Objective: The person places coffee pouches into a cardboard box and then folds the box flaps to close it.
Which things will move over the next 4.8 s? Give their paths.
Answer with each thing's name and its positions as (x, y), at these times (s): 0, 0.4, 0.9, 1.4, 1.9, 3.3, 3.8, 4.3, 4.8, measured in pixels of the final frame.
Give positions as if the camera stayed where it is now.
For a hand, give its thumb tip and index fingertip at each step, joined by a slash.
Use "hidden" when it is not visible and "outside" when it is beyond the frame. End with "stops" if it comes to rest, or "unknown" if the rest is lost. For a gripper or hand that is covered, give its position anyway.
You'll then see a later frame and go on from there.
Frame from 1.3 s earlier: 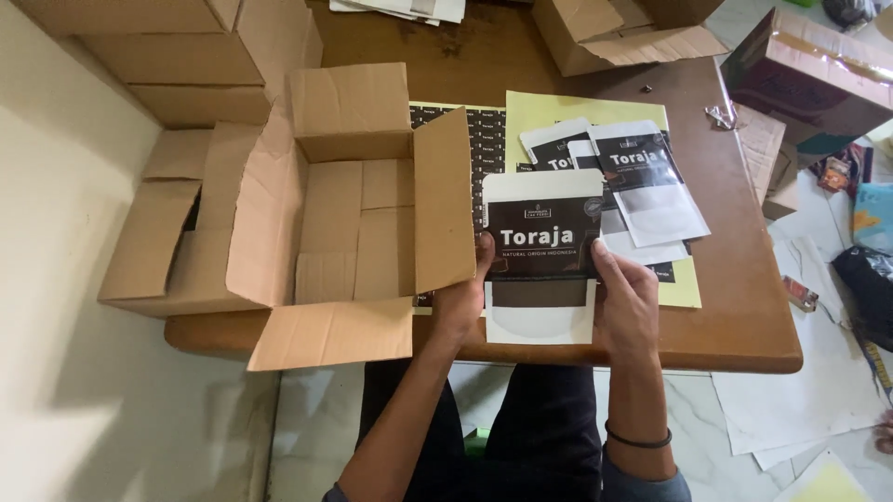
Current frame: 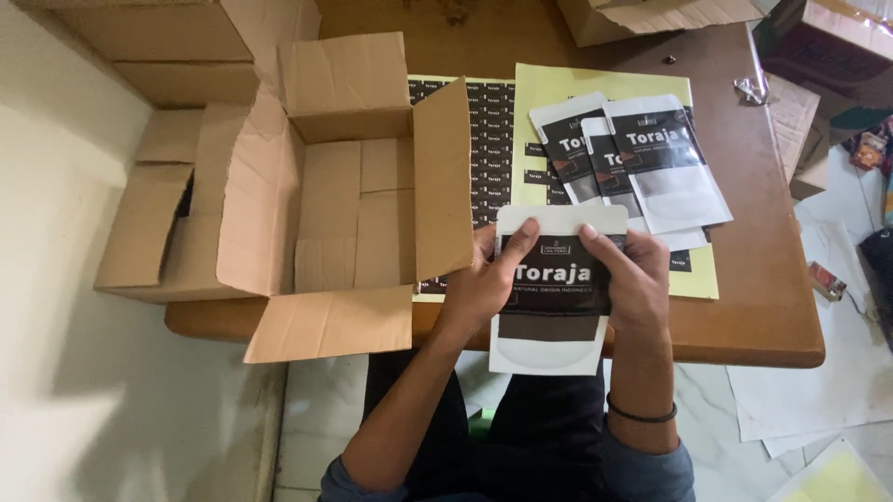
black and white Toraja coffee pouch: (554, 289) (562, 296) (547, 268) (553, 242) (541, 220) (561, 229) (561, 269) (571, 298) (578, 218)
left hand: (542, 232)/(537, 232) (544, 257)/(536, 263) (504, 197)/(494, 202) (520, 272)/(500, 241) (512, 281)/(504, 272) (519, 283)/(521, 264) (528, 287)/(531, 275) (522, 246)/(526, 288) (414, 343)/(418, 322)
right hand: (567, 224)/(580, 247) (614, 232)/(625, 245) (559, 312)/(562, 279) (556, 303)/(582, 244) (562, 286)/(591, 235) (583, 299)/(599, 269) (581, 290)/(598, 269) (579, 378)/(590, 333) (629, 280)/(690, 245)

